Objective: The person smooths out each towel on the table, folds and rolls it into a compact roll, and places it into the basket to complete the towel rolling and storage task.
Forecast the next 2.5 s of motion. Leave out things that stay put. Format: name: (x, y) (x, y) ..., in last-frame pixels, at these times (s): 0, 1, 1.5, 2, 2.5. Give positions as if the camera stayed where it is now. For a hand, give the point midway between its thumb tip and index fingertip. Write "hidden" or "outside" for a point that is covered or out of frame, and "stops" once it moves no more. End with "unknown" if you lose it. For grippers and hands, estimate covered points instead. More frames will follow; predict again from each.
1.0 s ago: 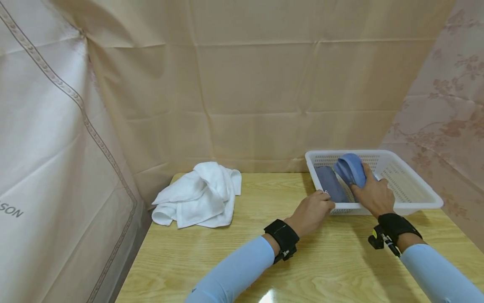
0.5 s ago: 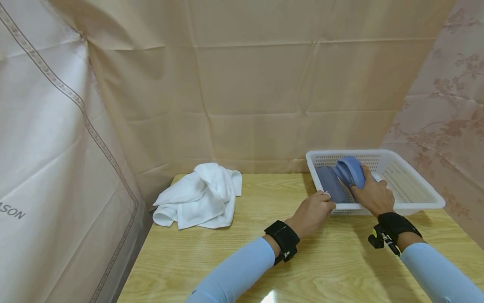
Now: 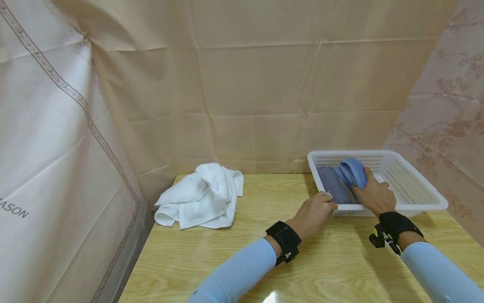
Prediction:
left hand: (334, 210) (335, 209) (335, 209) (336, 210) (291, 205)
right hand: (361, 176) (360, 180) (356, 185) unknown

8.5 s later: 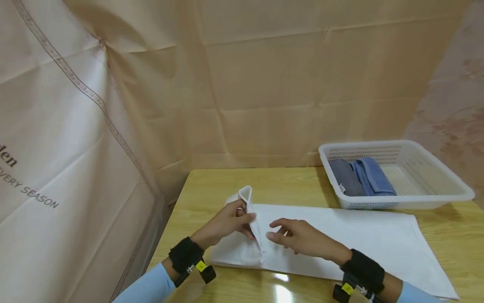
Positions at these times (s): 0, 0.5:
white towel: (329, 236) (314, 235)
left hand: (253, 217) (253, 203)

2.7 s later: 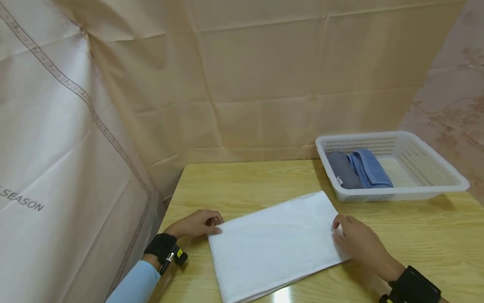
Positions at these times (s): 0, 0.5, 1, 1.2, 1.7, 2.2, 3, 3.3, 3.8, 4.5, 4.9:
white towel: (278, 244) (281, 235) (287, 224) (287, 225) (287, 225) (287, 222) (286, 218) (286, 217) (285, 215) stops
left hand: (224, 228) (252, 250) (274, 246) (271, 253) (262, 282) (261, 269) (261, 252) (264, 260) (263, 248) (260, 238) (261, 241)
right hand: (333, 231) (296, 210) (284, 195) (288, 210) (317, 281) (321, 269) (318, 261) (319, 259) (319, 246) (315, 239) (312, 242)

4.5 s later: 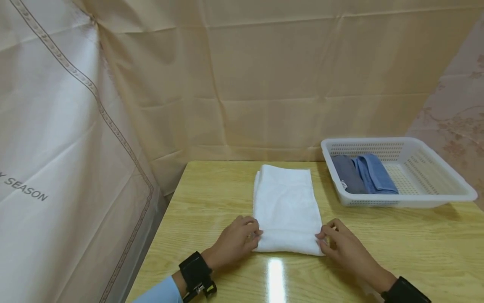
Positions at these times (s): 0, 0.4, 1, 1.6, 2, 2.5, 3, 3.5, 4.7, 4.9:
white towel: (287, 214) (287, 213) (287, 212) (287, 214) (286, 214) (285, 214) (285, 217) (286, 219) (287, 225) (286, 228)
left hand: (261, 238) (262, 241) (261, 238) (262, 228) (262, 233) (262, 233) (262, 231) (262, 228) (260, 235) (258, 230)
right hand: (317, 241) (313, 245) (316, 238) (314, 231) (311, 232) (315, 234) (314, 229) stops

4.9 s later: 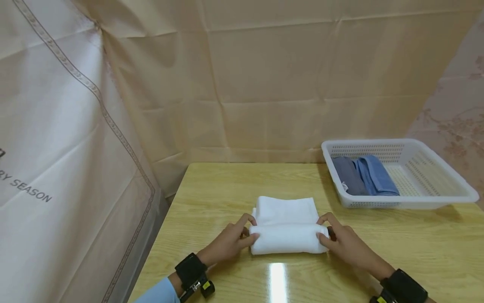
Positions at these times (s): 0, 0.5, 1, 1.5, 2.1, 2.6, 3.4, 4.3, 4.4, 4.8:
left hand: (259, 231) (259, 230) (259, 240) (258, 231) (255, 222) (258, 218) (259, 231) (263, 225) (265, 225) (273, 226)
right hand: (317, 230) (315, 229) (316, 238) (312, 233) (314, 224) (311, 222) (309, 228) (305, 230) (304, 229) (300, 223)

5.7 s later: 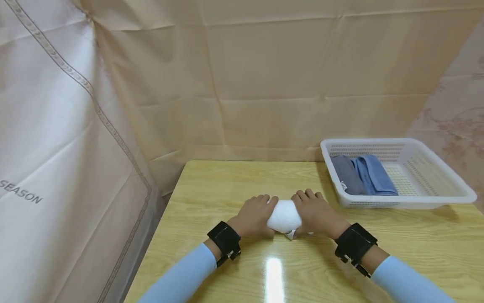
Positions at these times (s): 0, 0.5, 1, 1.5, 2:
left hand: (276, 217) (276, 214) (274, 215) (267, 213) (267, 211)

